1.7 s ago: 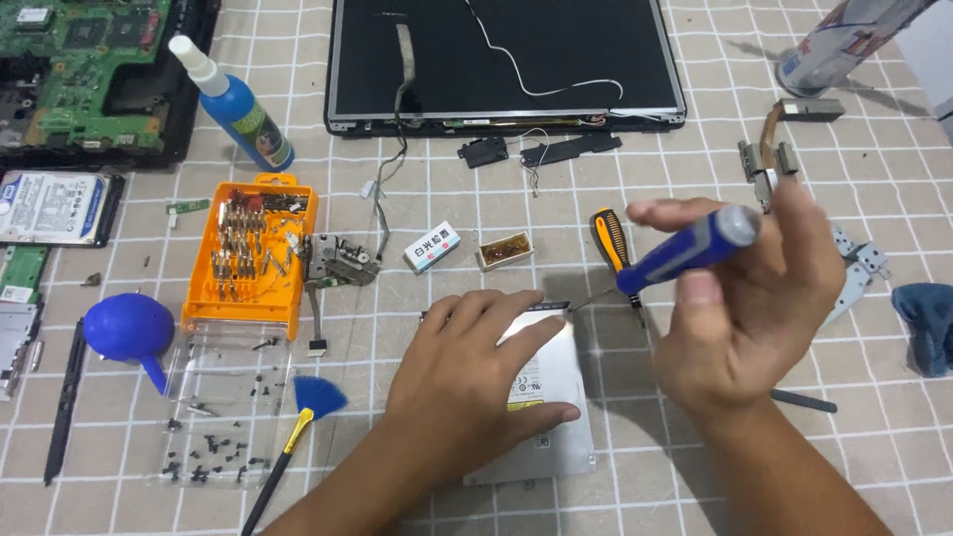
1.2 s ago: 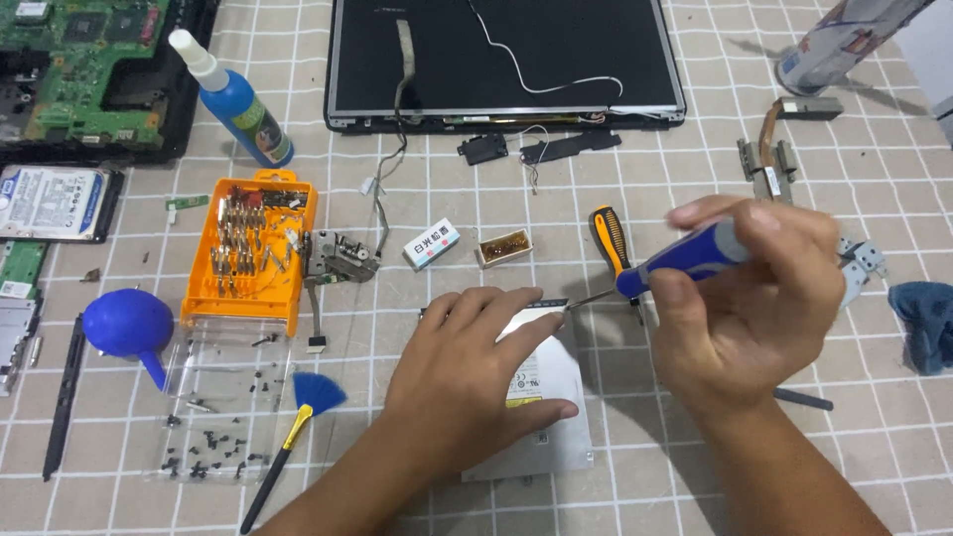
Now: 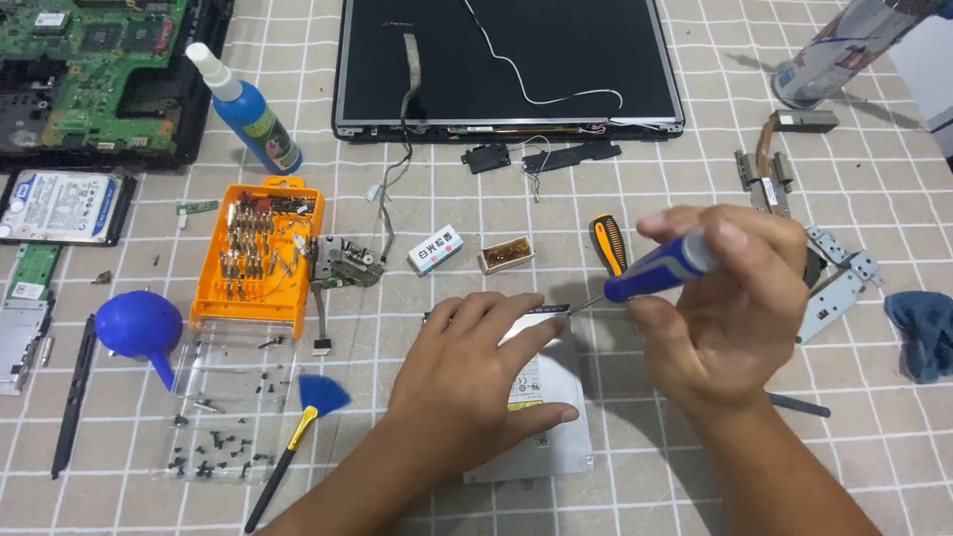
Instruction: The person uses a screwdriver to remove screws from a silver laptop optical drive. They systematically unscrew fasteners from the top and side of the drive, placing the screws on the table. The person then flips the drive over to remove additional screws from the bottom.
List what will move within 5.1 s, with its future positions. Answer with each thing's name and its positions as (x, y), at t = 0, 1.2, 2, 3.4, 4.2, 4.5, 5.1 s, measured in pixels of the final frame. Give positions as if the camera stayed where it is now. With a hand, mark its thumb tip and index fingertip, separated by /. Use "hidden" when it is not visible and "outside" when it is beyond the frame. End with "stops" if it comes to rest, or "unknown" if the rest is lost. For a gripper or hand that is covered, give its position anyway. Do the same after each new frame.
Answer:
blue and gray screwdriver: (651, 271) (727, 256) (586, 304) (683, 300) (687, 305) (680, 308) (673, 311)
silver laptop optical drive: (524, 393) (524, 393) (524, 393) (499, 400) (506, 436) stops
left hand: (570, 416)/(557, 329) (570, 415)/(557, 326) (572, 416)/(558, 328) (537, 376)/(510, 329) (539, 384)/(546, 342) (543, 383)/(547, 342) (548, 388)/(553, 345)
right hand: (645, 295)/(726, 234) (730, 268)/(779, 221) (573, 322)/(575, 275) (707, 278)/(752, 234) (715, 341)/(801, 270) (703, 348)/(789, 272) (694, 354)/(776, 282)

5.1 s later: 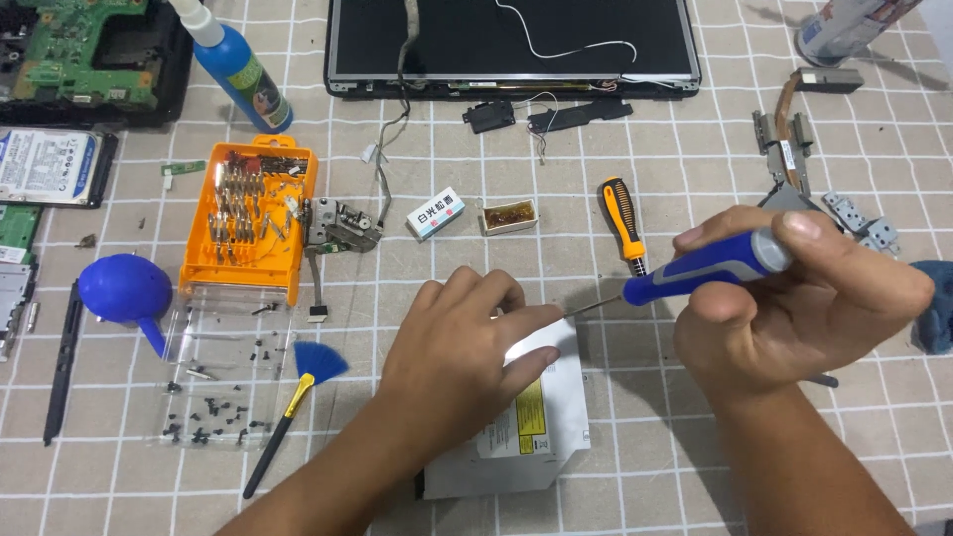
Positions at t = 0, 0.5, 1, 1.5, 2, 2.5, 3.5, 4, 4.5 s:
blue and gray screwdriver: (689, 271) (663, 280) (657, 279) (656, 282) (662, 285) (656, 288) (648, 293) (645, 287) (653, 287)
right hand: (712, 316)/(805, 238) (726, 290)/(745, 245) (688, 283)/(735, 246) (654, 296)/(732, 243) (700, 300)/(735, 250) (671, 293)/(736, 254) (648, 309)/(702, 261) (678, 313)/(700, 258) (642, 324)/(720, 259)

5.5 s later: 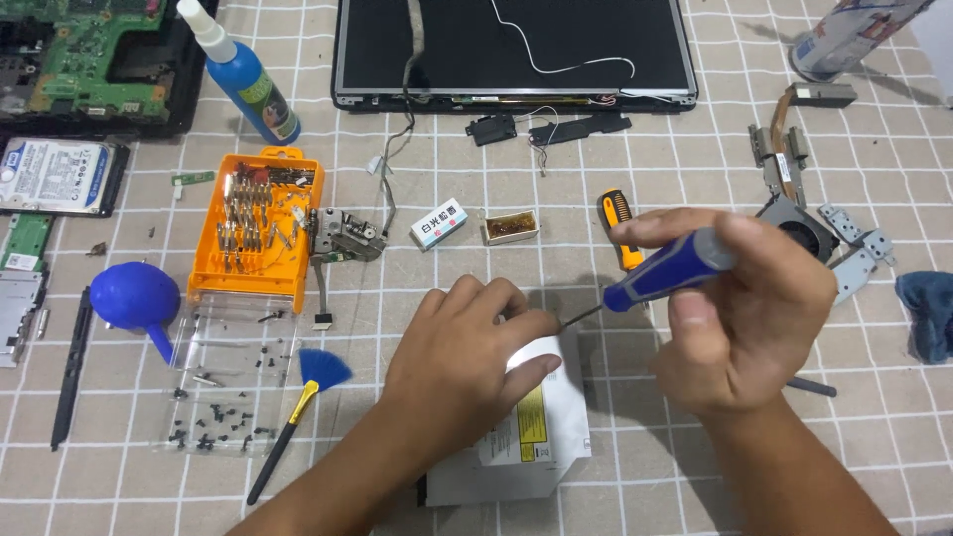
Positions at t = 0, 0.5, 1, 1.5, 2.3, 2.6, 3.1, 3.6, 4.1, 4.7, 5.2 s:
blue and gray screwdriver: (657, 275) (653, 282) (656, 277) (659, 276) (654, 281) (657, 273) (644, 281) (653, 267) (657, 261) (671, 264) (675, 264)
left hand: (551, 362)/(550, 336) (552, 363)/(551, 337) (550, 362)/(554, 333) (551, 362)/(552, 333) (554, 363)/(554, 328) (550, 362)/(552, 328) (551, 365)/(549, 331) (552, 362)/(554, 332) (552, 362)/(555, 330) (553, 362)/(557, 327) (552, 363)/(554, 306)
right hand: (693, 289)/(735, 224) (644, 305)/(721, 246) (658, 285)/(741, 237) (690, 291)/(741, 224) (691, 292)/(728, 234) (692, 289)/(732, 218) (638, 309)/(716, 235) (676, 288)/(732, 210) (670, 277)/(724, 210) (690, 279)/(748, 215) (689, 278)/(761, 220)

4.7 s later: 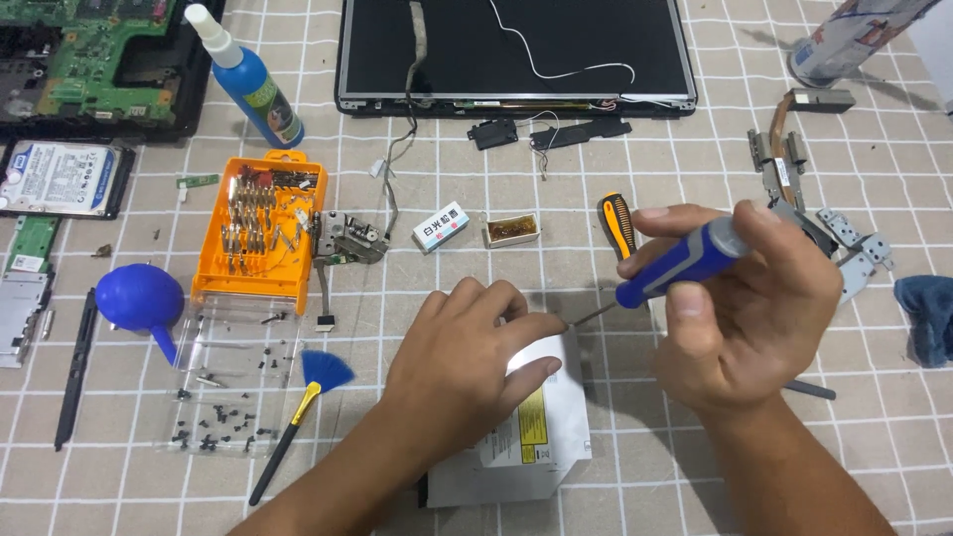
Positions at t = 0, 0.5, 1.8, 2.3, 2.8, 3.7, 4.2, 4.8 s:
blue and gray screwdriver: (670, 266) (674, 267) (687, 233) (713, 205) (712, 203) (719, 247) (758, 205) (624, 265)
left hand: (553, 364)/(558, 329) (553, 365)/(554, 308) (556, 375)/(540, 319) (556, 374)/(544, 317) (557, 372)/(545, 324) (545, 326)/(539, 302) (534, 322)/(532, 320) (528, 317)/(538, 301)
right hand: (688, 282)/(745, 219) (687, 280)/(758, 223) (688, 232)/(765, 186) (712, 197)/(801, 153) (709, 197)/(777, 148) (753, 239)/(849, 194) (789, 185)/(879, 144) (613, 297)/(587, 218)

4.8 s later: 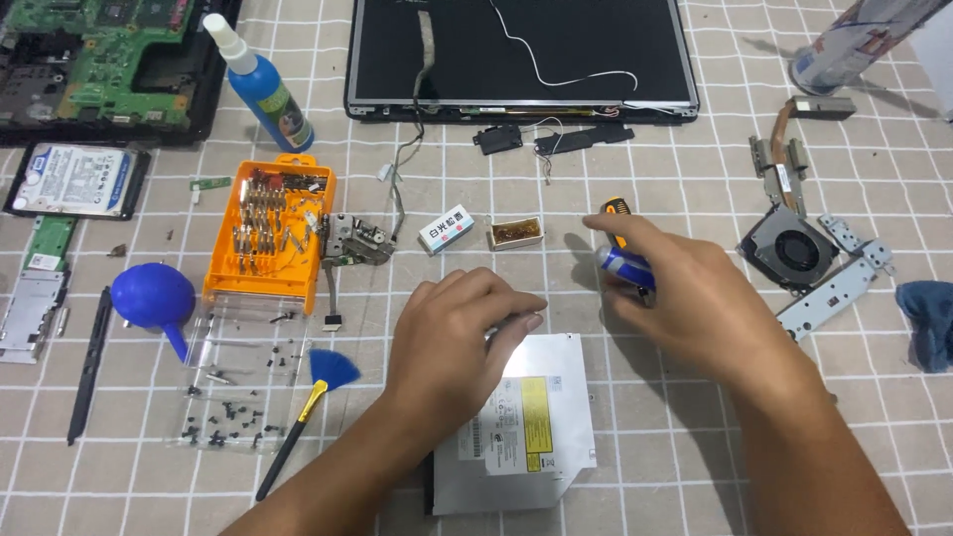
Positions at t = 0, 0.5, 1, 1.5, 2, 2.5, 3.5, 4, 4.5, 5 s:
blue and gray screwdriver: (627, 268) (620, 272) (608, 272) (559, 281) (669, 240) (689, 224) (678, 276) stops
silver laptop optical drive: (509, 424) (509, 424) (509, 424) (509, 424) (505, 432) (569, 449) stops
left hand: (532, 318)/(541, 302) (504, 290)/(515, 279) (498, 290)/(516, 268) (477, 293)/(487, 259) (560, 443)/(556, 347) (579, 391)/(518, 332) (573, 407)/(579, 359) (574, 407)/(580, 359) (577, 407)/(575, 360) (575, 393)/(574, 355)
right hand: (615, 299)/(590, 221) (605, 300)/(583, 235) (594, 297)/(578, 242) (543, 292)/(521, 246) (639, 228)/(646, 186) (660, 215)/(693, 157) (679, 275)/(755, 217) (679, 281)/(756, 223) (679, 274)/(731, 217) (698, 280)/(754, 210)

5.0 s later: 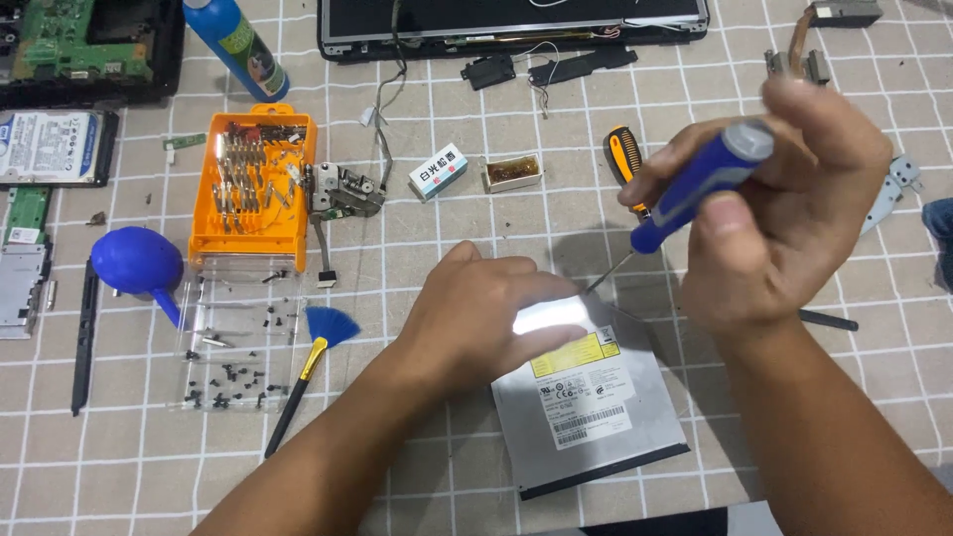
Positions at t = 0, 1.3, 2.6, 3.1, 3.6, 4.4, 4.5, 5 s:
blue and gray screwdriver: (686, 192) (663, 208) (708, 173) (734, 152) (722, 151) (771, 138) (776, 131) (641, 130)
silver laptop optical drive: (585, 392) (585, 392) (585, 392) (585, 392) (585, 392) (577, 379) (570, 359) (553, 336)
left hand: (582, 333)/(580, 297) (571, 298)/(571, 293) (583, 300)/(579, 274) (495, 220)/(498, 211) (492, 214)/(506, 188) (603, 438)/(630, 292) (607, 407)/(605, 262) (530, 439)/(578, 250)
right hand: (713, 190)/(781, 95) (677, 217)/(738, 138) (782, 157)/(814, 88) (825, 132)/(876, 75) (801, 127)/(845, 69) (835, 102)/(878, 44) (844, 95)/(885, 41) (643, 138)/(629, 98)

